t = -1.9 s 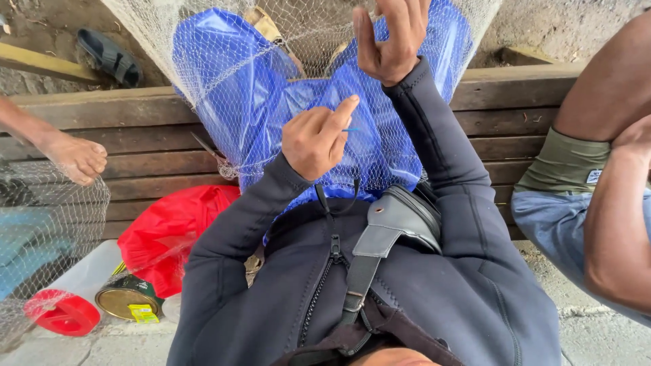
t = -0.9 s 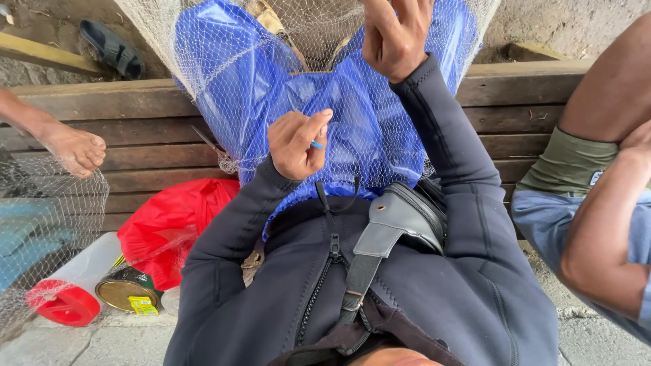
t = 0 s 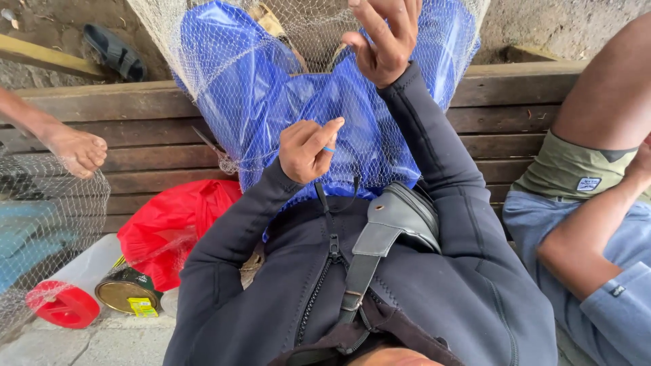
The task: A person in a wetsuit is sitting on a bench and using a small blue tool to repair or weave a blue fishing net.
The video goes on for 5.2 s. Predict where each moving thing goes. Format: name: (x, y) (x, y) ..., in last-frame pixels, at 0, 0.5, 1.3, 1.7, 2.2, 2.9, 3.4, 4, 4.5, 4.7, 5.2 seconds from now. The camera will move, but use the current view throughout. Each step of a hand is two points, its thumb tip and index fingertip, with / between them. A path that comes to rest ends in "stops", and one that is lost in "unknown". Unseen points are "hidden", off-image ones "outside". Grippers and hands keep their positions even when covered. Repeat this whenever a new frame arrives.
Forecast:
blue netting needle: (327, 149) (286, 115) (328, 43) (365, 26) (390, 103) (352, 109) hidden hidden hidden hidden (334, 26)
left hand: (333, 134)/(340, 123) (299, 108)/(305, 93) (331, 46)/(327, 36) (364, 52)/(359, 28) (387, 105)/(403, 123) (384, 136)/(363, 84) (310, 87)/(306, 61) (331, 100)/(348, 84) (330, 128)/(349, 114) (300, 97)/(300, 61) (326, 31)/(325, 29)
right hand: (347, 44)/(352, 4) (366, 19)/(360, 16) (363, 42)/(360, 35) (358, 50)/(356, 45) (355, 15)/(349, 16) (352, 19)/(350, 17) (352, 3)/(343, 9) (345, 8)/(342, 20) (332, 53)/(343, 16) (362, 34)/(351, 26) (356, 32)/(353, 26)

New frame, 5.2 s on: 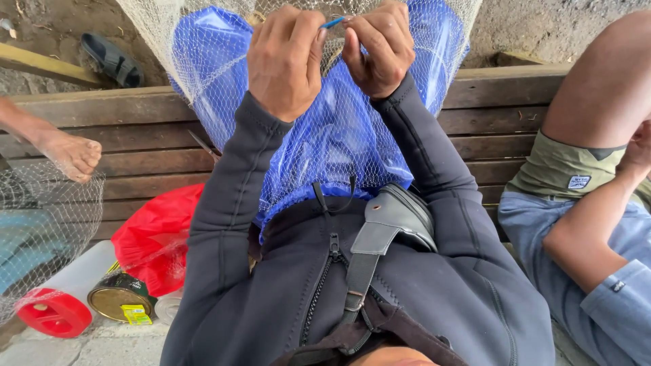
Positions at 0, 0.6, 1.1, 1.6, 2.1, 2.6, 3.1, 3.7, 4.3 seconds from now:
blue netting needle: (328, 25) (352, 21) (347, 49) (301, 51) (297, 102) hidden hidden hidden (295, 25)
left hand: (320, 30)/(319, 29) (357, 43)/(345, 30) (349, 80)/(350, 74) (346, 36)/(333, 58) (298, 128)/(331, 98) (317, 83)/(329, 61) (319, 85)/(330, 63) (330, 98)/(342, 77) (330, 4)/(328, 20)
right hand: (349, 31)/(345, 26) (344, 39)/(345, 41) (357, 13)/outside (347, 16)/(344, 8) (352, 1)/(346, 2) outside (345, 0)/(338, 1) (339, 8)/(334, 9) (334, 12)/(336, 15)

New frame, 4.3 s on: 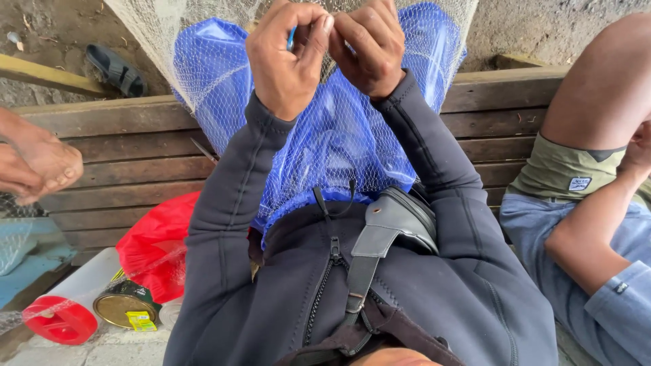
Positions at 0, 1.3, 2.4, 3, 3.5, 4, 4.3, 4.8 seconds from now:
blue netting needle: (292, 37) (340, 164) (307, 42) (339, 51) (346, 56) (386, 93) (306, 69) (337, 112)
left hand: (326, 15)/(324, 31) (350, 150)/(340, 158) (330, 48)/(314, 39) (340, 59)/(343, 53) (342, 60)/(348, 57) (394, 94)/(409, 104) (311, 66)/(324, 59) (375, 130)/(341, 92)
right hand: (331, 23)/(333, 26) (328, 54)/(337, 19) (350, 74)/(344, 47) (355, 75)/(351, 48) (358, 70)/(348, 53) (341, 42)/(337, 22) (349, 42)/(338, 22) (342, 52)/(333, 34)

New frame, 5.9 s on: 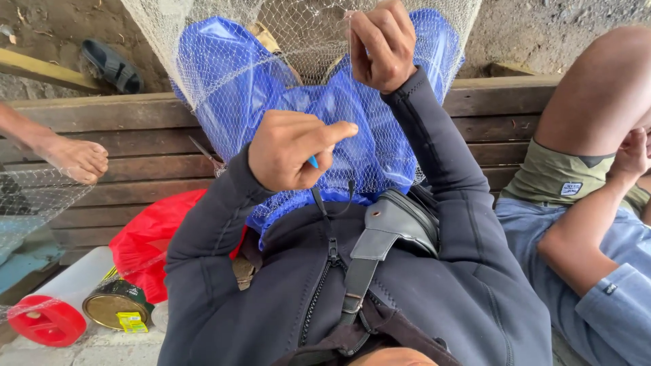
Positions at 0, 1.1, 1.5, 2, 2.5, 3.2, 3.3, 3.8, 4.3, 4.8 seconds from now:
blue netting needle: (312, 161) (258, 97) (274, 127) (249, 126) (224, 74) (256, 33) (252, 24) (270, 45) (270, 75) (270, 57)
white mesh fishing net: (313, 93) (313, 97) (314, 97) (317, 97) (318, 100) (320, 104) stops
left hand: (324, 142)/(353, 132) (283, 96)/(291, 96) (295, 126)/(299, 126) (271, 130)/(277, 133) (282, 54)/(300, 31) (317, 20)/(314, 29) (314, 18)/(313, 31) (304, 28)/(296, 41) (299, 54)/(298, 57) (299, 34)/(295, 37)
right hand: (354, 28)/(349, 22) (377, 40)/(367, 30) (355, 53)/(350, 43) (357, 30)/(345, 30) (348, 43)/(340, 38) (342, 55)/(345, 56) (340, 56)/(342, 53) (337, 66)/(330, 53) (340, 57)/(331, 49) (332, 58)/(321, 48)

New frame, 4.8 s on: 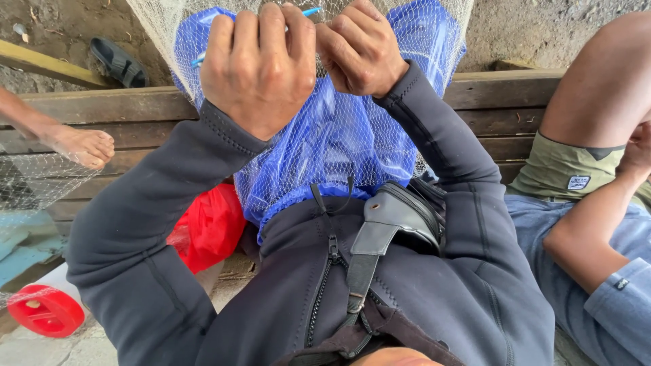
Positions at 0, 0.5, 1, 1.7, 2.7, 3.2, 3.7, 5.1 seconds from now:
blue netting needle: (256, 36) (239, 13) (290, 45) (308, 57) (305, 33) (317, 38) (166, 27) (296, 118)
left hand: (285, 11)/(283, 16) (269, 2)/(277, 21) (300, 47)/(283, 48) (308, 64)/(308, 65) (314, 36)/outside (308, 47)/(330, 29) (92, 18)/outside (303, 111)/(309, 96)
right hand: (323, 43)/(313, 33) (328, 54)/(319, 44) (326, 45)/(321, 37) (325, 42)/(318, 28) (319, 45)/(325, 49) (331, 35)/(333, 41) (326, 24)/(320, 25) (337, 36)/(326, 34)

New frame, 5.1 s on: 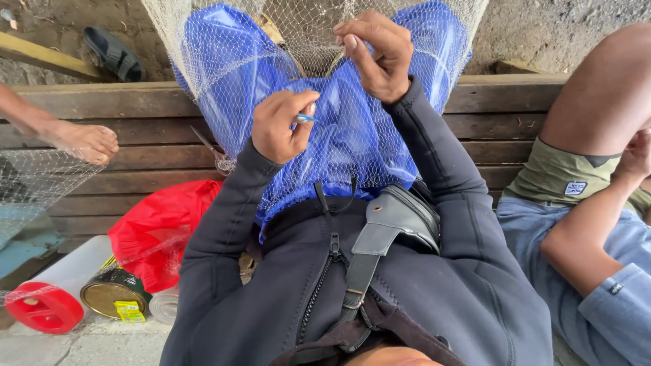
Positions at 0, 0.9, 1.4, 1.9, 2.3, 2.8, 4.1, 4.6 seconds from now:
blue netting needle: (302, 119) (123, 97) (162, 79) (311, 33) (323, 34) (327, 37) (253, 33) (283, 33)
left hand: (310, 113)/(316, 97) (102, 116)/(78, 106) (162, 82)/(170, 84) (312, 34)/(303, 33) (325, 35)/(319, 31) (334, 38)/(325, 34) (296, 21)/(306, 36) (229, 40)/(198, 16)
right hand: (349, 39)/(336, 36) (371, 13)/(362, 29) outside/(410, 27) (363, 35)/(356, 37) (362, 38)/(357, 35) (360, 40)/(357, 41) (358, 21)/(350, 33) (365, 19)/(354, 31)

